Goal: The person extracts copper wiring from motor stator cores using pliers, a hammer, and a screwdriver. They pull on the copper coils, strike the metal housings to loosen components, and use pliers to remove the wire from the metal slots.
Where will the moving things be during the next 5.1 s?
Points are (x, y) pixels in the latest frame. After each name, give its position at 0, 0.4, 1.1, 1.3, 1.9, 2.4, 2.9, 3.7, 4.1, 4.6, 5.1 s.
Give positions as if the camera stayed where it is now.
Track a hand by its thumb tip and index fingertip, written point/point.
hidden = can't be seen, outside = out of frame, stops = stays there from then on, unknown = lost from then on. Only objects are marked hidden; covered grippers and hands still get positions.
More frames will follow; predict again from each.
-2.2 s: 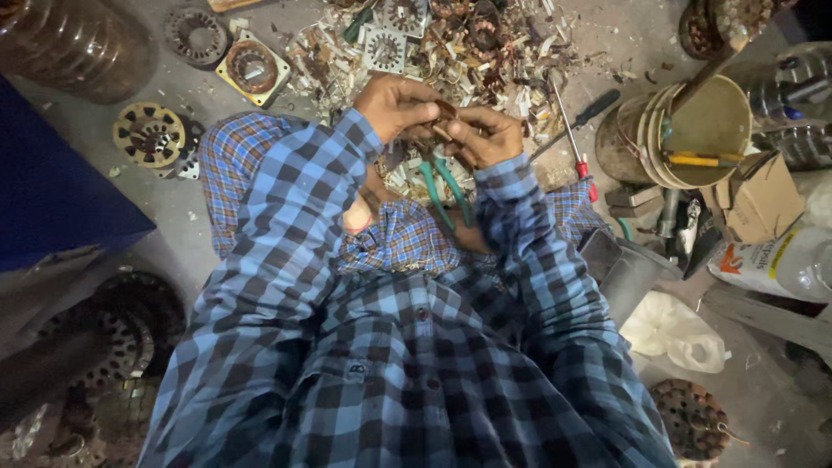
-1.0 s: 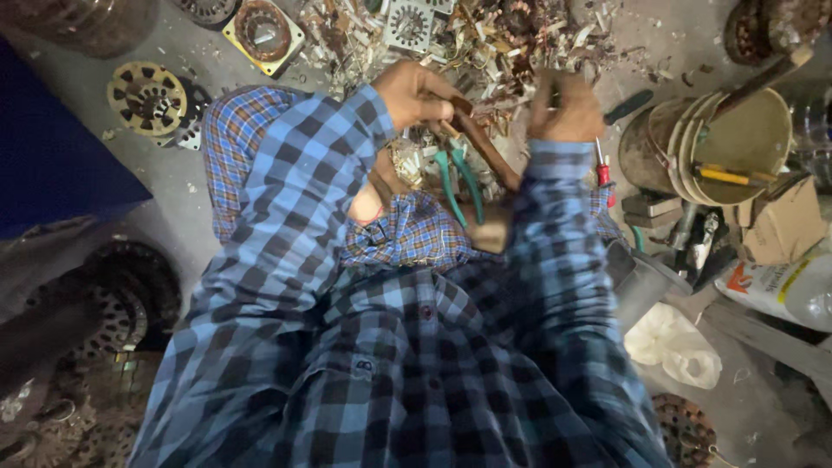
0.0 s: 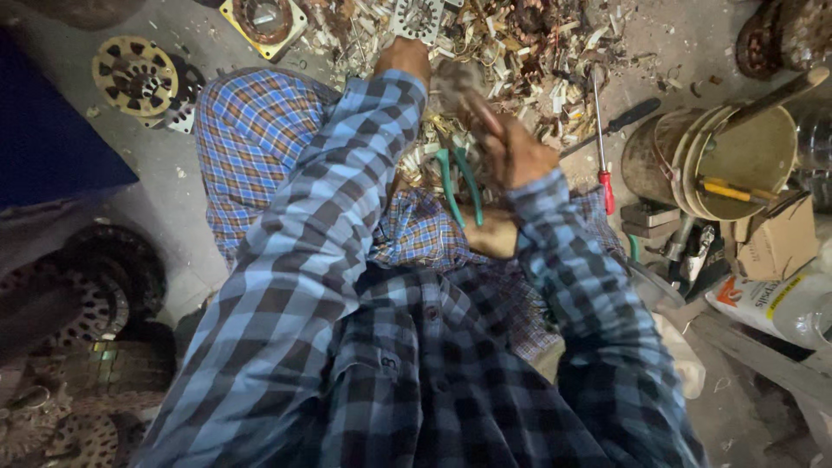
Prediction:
small hammer with brown wooden handle: (484, 114) (478, 118) (484, 120) (481, 118) (474, 127) (472, 138) (470, 154) (470, 154) (470, 154) hidden hidden
small copper wire bundle: hidden hidden hidden hidden (446, 75) (445, 149) (420, 208) hidden hidden hidden hidden
small copper wire bundle: hidden hidden hidden hidden hidden hidden hidden hidden (529, 133) (513, 152) (498, 152)
left hand: (413, 56)/(413, 58) (421, 59)/(412, 57) (420, 60)/(417, 59) (421, 65)/(417, 63) (429, 73)/(422, 65) (430, 151)/(434, 145) (408, 209)/(414, 226) unknown
right hand: (488, 136)/(499, 115) (492, 135)/(509, 122) (487, 141)/(507, 127) (487, 134)/(508, 123) (480, 157)/(496, 130) (455, 179)/(455, 156) (448, 226)/(442, 215) (520, 133)/(520, 120) (529, 142)/(548, 126) (519, 170)/(523, 145) (522, 174)/(527, 149)

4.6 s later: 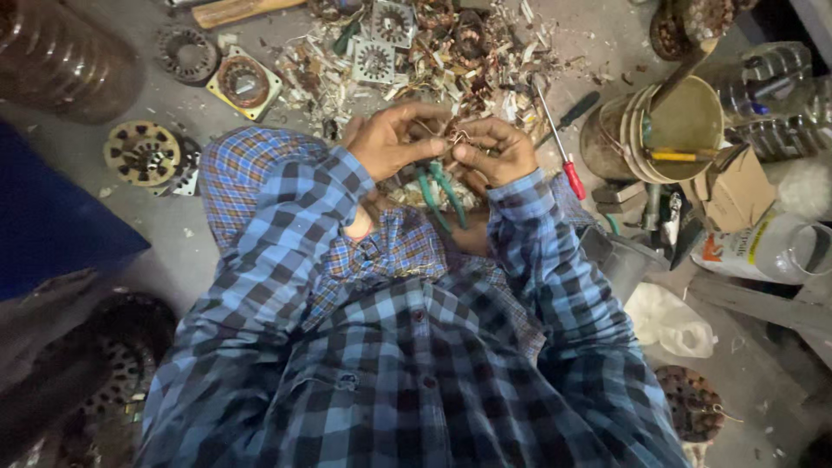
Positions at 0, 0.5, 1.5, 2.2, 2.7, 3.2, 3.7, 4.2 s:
small hammer with brown wooden handle: hidden hidden hidden (420, 134) (418, 104) (429, 101) stops
small copper wire bundle: (451, 137) (438, 139) (428, 135) (378, 93) (380, 94) (382, 98) (385, 102) (380, 91)
left hand: (441, 148)/(450, 117) (430, 145)/(431, 140) (410, 134)/(423, 115) (361, 100)/(363, 91) (370, 102)/(360, 92) (363, 97)/(358, 90) (370, 99)/(360, 93) (371, 104)/(381, 85)
right hand: (461, 151)/(460, 130) (461, 151)/(459, 129) (433, 155)/(436, 142) (446, 161)/(448, 142) (438, 129)/(449, 115) (448, 125)/(456, 108) (443, 130)/(450, 101) (450, 135)/(455, 110)

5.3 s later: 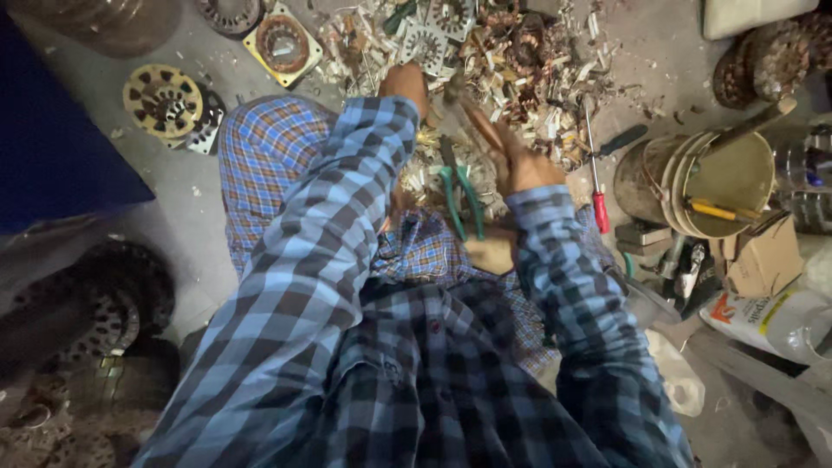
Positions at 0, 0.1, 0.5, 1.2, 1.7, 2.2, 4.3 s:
small hammer with brown wooden handle: (481, 124) (504, 95) (503, 117) (489, 142) (475, 139) (487, 168) (502, 177)
small copper wire bundle: (433, 104) hidden hidden hidden hidden (469, 133) hidden
left hand: (418, 91)/(416, 79) (421, 93)/(416, 79) (421, 93)/(418, 79) (428, 94)/(424, 75) (428, 106)/(419, 85) (458, 117)/(461, 99) outside
right hand: (495, 155)/(503, 122) (500, 143)/(510, 112) (503, 146)/(510, 112) (502, 167)/(508, 134) (484, 160)/(493, 138) (498, 196)/(513, 166) (563, 162)/(577, 160)

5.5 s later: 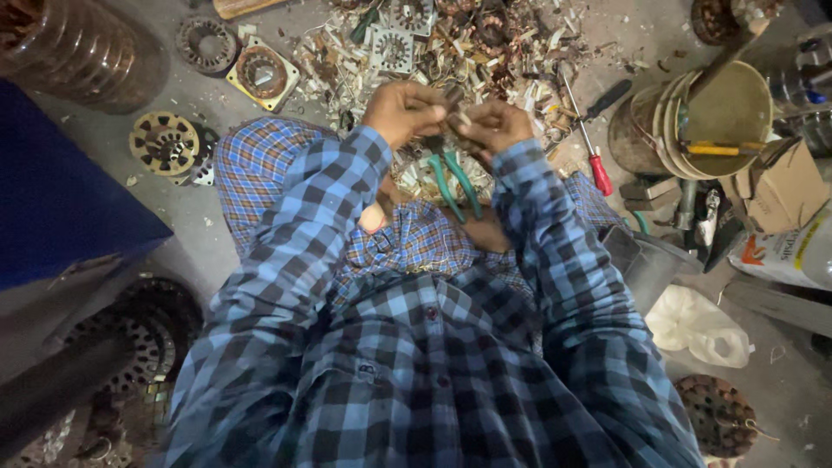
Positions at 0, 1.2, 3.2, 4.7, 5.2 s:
small hammer with brown wooden handle: hidden (454, 122) (481, 131) (484, 144) (491, 134)
small copper wire bundle: (454, 114) (412, 102) hidden hidden hidden
left hand: (438, 113)/(440, 102) (395, 84)/(392, 89) outside (428, 81)/(423, 90) (403, 92)/(407, 55)
right hand: (464, 131)/(466, 118) (470, 139)/(470, 113) (518, 88)/(520, 73) (509, 168)/(511, 150) (514, 157)/(515, 138)

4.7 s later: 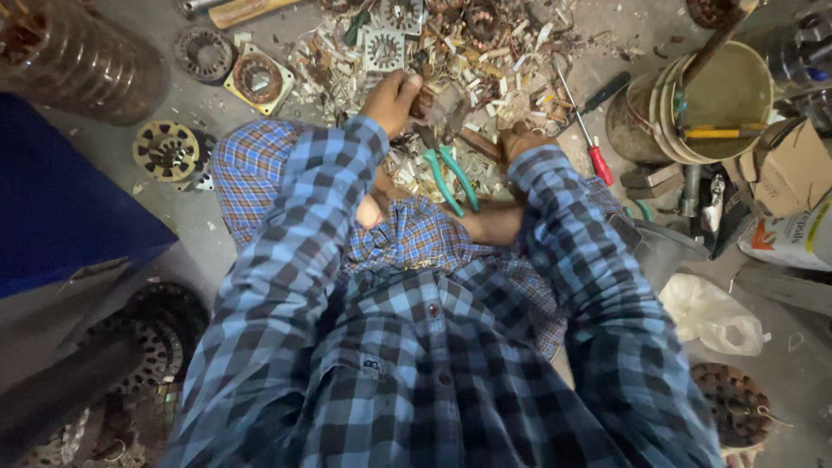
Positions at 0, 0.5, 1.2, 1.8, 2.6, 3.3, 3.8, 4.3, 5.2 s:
small hammer with brown wooden handle: (478, 140) (483, 129) (486, 65) (460, 97) (454, 91) (467, 79) (464, 89) (454, 81) (438, 53)
copper coil with white insulation: (421, 101) (412, 91) (419, 95) (412, 92) (416, 105) (417, 101) (422, 98) (415, 87) (409, 79)
left hand: (419, 79)/(414, 90) (395, 92)/(398, 55) (396, 99)/(412, 94) (398, 98)/(405, 92) (391, 107)/(395, 108) (395, 106)/(395, 105) (401, 120)/(418, 109) (395, 82)/(393, 70) (392, 85)/(379, 60)
right hand: (503, 162)/(506, 145) (507, 151)/(508, 132) (505, 102)/(510, 70) (473, 121)/(464, 91) (465, 117)/(454, 81) (482, 110)/(477, 77) (479, 117)/(477, 84) (484, 117)/(481, 79) (467, 95)/(460, 74)

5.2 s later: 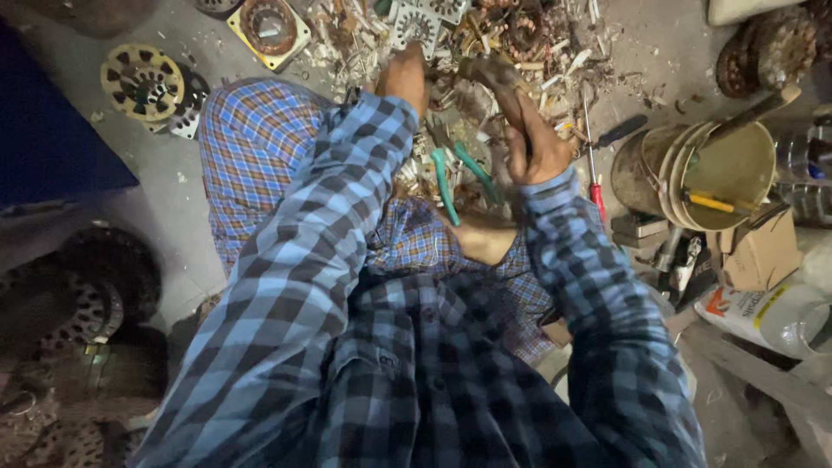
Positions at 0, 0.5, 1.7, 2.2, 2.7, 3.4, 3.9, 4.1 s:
small hammer with brown wooden handle: (508, 99) (476, 125) (486, 120) (522, 155) (571, 274) stops
copper coil with white insulation: (439, 88) (432, 101) (436, 94) (440, 101) (480, 149) (481, 176) (487, 155) (488, 157)
left hand: (420, 89)/(412, 58) (422, 90)/(414, 74) (421, 92)/(408, 76) (427, 94)/(423, 81) (458, 155)/(467, 133) (467, 157)/(480, 143) (467, 150)/(476, 130) (473, 161)/(482, 128)
right hand: (505, 133)/(505, 108) (492, 137)/(493, 107) (489, 130)/(500, 97) (512, 148)/(523, 118) (483, 159)/(488, 144) (484, 189)/(486, 176) (485, 227)/(489, 196) (475, 218)/(473, 199)

